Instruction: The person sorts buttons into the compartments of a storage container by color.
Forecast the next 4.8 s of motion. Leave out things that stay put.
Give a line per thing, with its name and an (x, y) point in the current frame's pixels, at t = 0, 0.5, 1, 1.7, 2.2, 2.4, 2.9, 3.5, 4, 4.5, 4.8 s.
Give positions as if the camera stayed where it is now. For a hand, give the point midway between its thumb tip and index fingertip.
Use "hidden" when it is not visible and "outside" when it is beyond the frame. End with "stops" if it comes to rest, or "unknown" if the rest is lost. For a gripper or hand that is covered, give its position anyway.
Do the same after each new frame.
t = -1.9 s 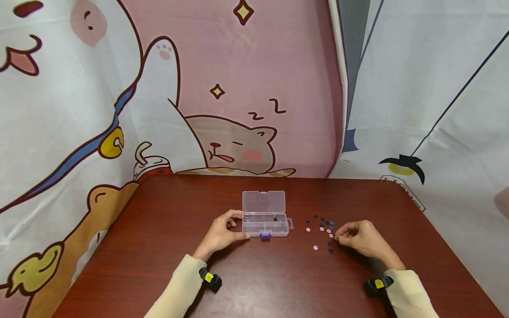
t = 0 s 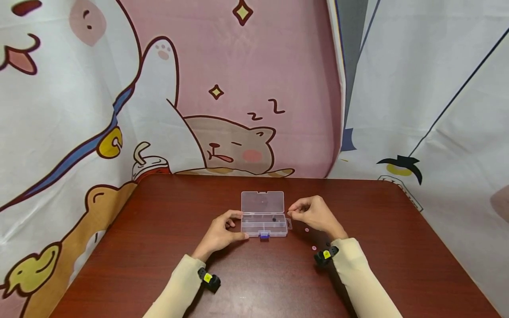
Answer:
black button: (288, 213) (283, 212) (279, 219) stops
right hand: (296, 215) (290, 215) (289, 214) (299, 213) (313, 217) (318, 220) (330, 229) (338, 237) stops

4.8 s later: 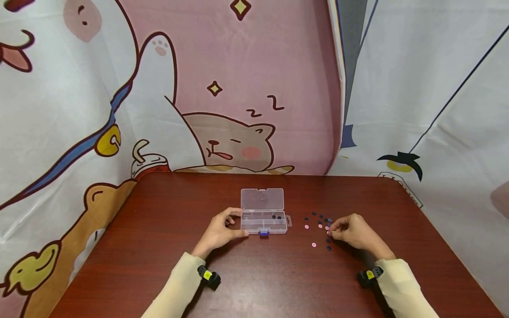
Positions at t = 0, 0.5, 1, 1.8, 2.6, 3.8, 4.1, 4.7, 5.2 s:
pink button: (328, 232) (328, 232) (329, 232) (327, 226) (311, 217) (283, 215) (281, 217) (277, 226) (277, 226)
right hand: (336, 235) (336, 235) (336, 234) (334, 228) (319, 219) (290, 218) (287, 219) (288, 219) (292, 218)

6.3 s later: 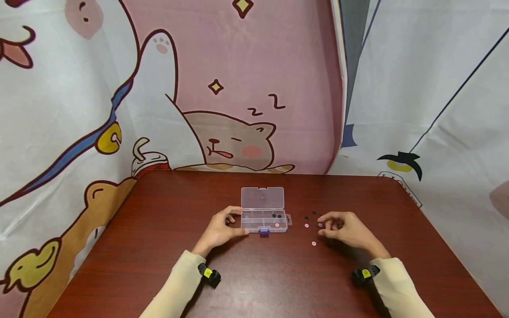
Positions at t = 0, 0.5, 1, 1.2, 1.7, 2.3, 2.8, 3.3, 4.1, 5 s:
black button: (328, 239) (328, 239) (328, 239) (328, 239) (327, 239) (327, 239) (328, 238) (328, 237) (325, 229) (310, 217)
right hand: (325, 229) (332, 237) (336, 240) (337, 241) (336, 241) (335, 240) (337, 240) (338, 239) (334, 231) (319, 219)

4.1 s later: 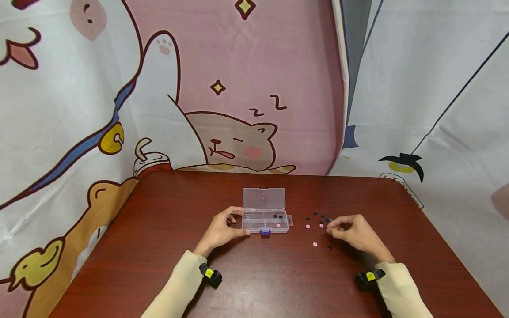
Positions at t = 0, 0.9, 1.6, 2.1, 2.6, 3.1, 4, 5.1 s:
black button: (326, 230) (311, 217) (295, 212) (285, 210) (280, 211) (278, 212) (279, 216) (279, 216)
right hand: (335, 232) (320, 220) (303, 214) (292, 212) (286, 212) (285, 213) (299, 210) (327, 217)

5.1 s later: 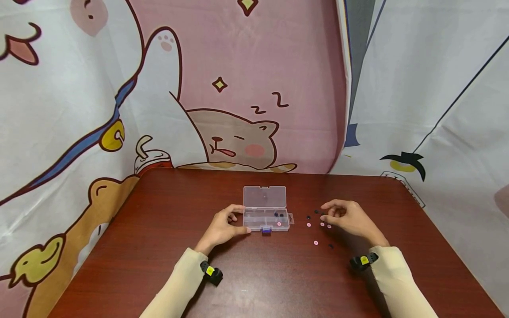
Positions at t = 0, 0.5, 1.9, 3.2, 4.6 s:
blue button: hidden (332, 222) (332, 222) (333, 222) (316, 215)
right hand: (328, 215) (337, 222) (339, 225) (340, 225) (323, 217)

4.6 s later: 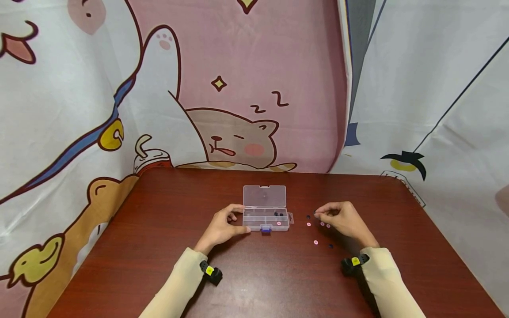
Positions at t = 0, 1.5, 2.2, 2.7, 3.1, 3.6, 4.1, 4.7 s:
blue button: (316, 215) (279, 209) (264, 212) (260, 214) hidden hidden hidden hidden
right hand: (322, 217) (286, 211) (270, 215) (266, 217) (266, 216) (272, 211) (286, 208) (306, 210)

